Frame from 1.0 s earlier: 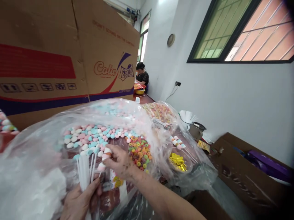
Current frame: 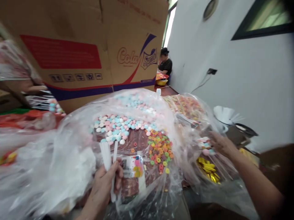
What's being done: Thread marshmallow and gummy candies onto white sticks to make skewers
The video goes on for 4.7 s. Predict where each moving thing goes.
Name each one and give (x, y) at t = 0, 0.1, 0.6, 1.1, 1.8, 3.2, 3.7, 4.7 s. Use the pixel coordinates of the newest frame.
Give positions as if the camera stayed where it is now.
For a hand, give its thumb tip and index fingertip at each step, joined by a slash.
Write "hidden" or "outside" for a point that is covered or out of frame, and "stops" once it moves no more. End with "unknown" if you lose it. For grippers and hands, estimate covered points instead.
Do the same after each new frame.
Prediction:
left hand: (121, 160)/(121, 168) (119, 160)/(121, 165) (119, 161)/(123, 178) (115, 160)/(117, 173) (115, 159)/(116, 168) (115, 160)/(116, 170) stops

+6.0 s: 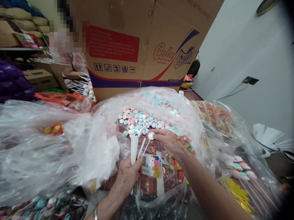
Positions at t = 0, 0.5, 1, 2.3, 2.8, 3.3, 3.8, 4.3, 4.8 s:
pink and white marshmallow: (151, 136) (147, 140) (141, 151) (143, 151) (145, 152) (142, 152) stops
green gummy ring: hidden hidden hidden hidden (153, 139) (145, 148) stops
right hand: (151, 135)/(148, 133) (147, 140)/(143, 137) (146, 150)/(140, 146) (152, 150)/(154, 152) (152, 140)/(154, 138) (149, 149)/(143, 148) (146, 132)/(146, 130) (152, 134)/(148, 132) (156, 135)/(155, 135)

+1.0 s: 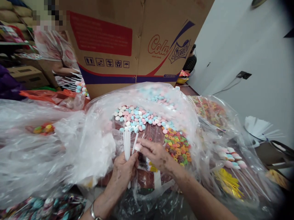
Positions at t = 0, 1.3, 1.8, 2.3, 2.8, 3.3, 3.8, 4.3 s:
green gummy ring: hidden hidden (149, 135) (141, 144) stops
right hand: (143, 146)/(137, 142) (149, 146)/(151, 148) (149, 135)/(150, 134) (145, 145)/(140, 144) (143, 128)/(142, 126) (149, 130)/(145, 129) (153, 131)/(152, 131) (157, 130)/(155, 132)

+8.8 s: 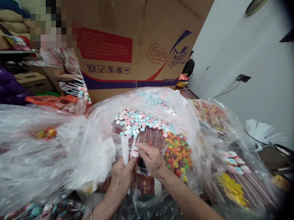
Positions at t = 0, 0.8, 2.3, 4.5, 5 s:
bundle of white sticks: (125, 152) (126, 152) (130, 152) hidden (134, 153)
white skewer stick: (135, 158) (136, 158) (139, 158) hidden (141, 160)
pink and white marshmallow: (136, 154) (137, 154) (140, 155) hidden (143, 157)
blue and pink marshmallow: (136, 148) (139, 147) (144, 147) hidden (147, 149)
right hand: (139, 150)/(131, 146) (143, 148)/(137, 142) (169, 146)/(165, 150) (155, 142)/(152, 140) (154, 142)/(150, 141)

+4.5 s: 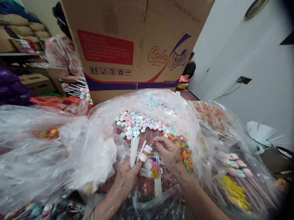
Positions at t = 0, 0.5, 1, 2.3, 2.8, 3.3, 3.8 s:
red gummy ring: (153, 142) (152, 144) (149, 148) (149, 144) stops
right hand: (156, 143)/(153, 141) (155, 143)/(150, 142) (151, 150)/(147, 149) (157, 137)/(155, 136) (160, 139)/(159, 140) (162, 138)/(162, 141) (162, 142)/(162, 145)

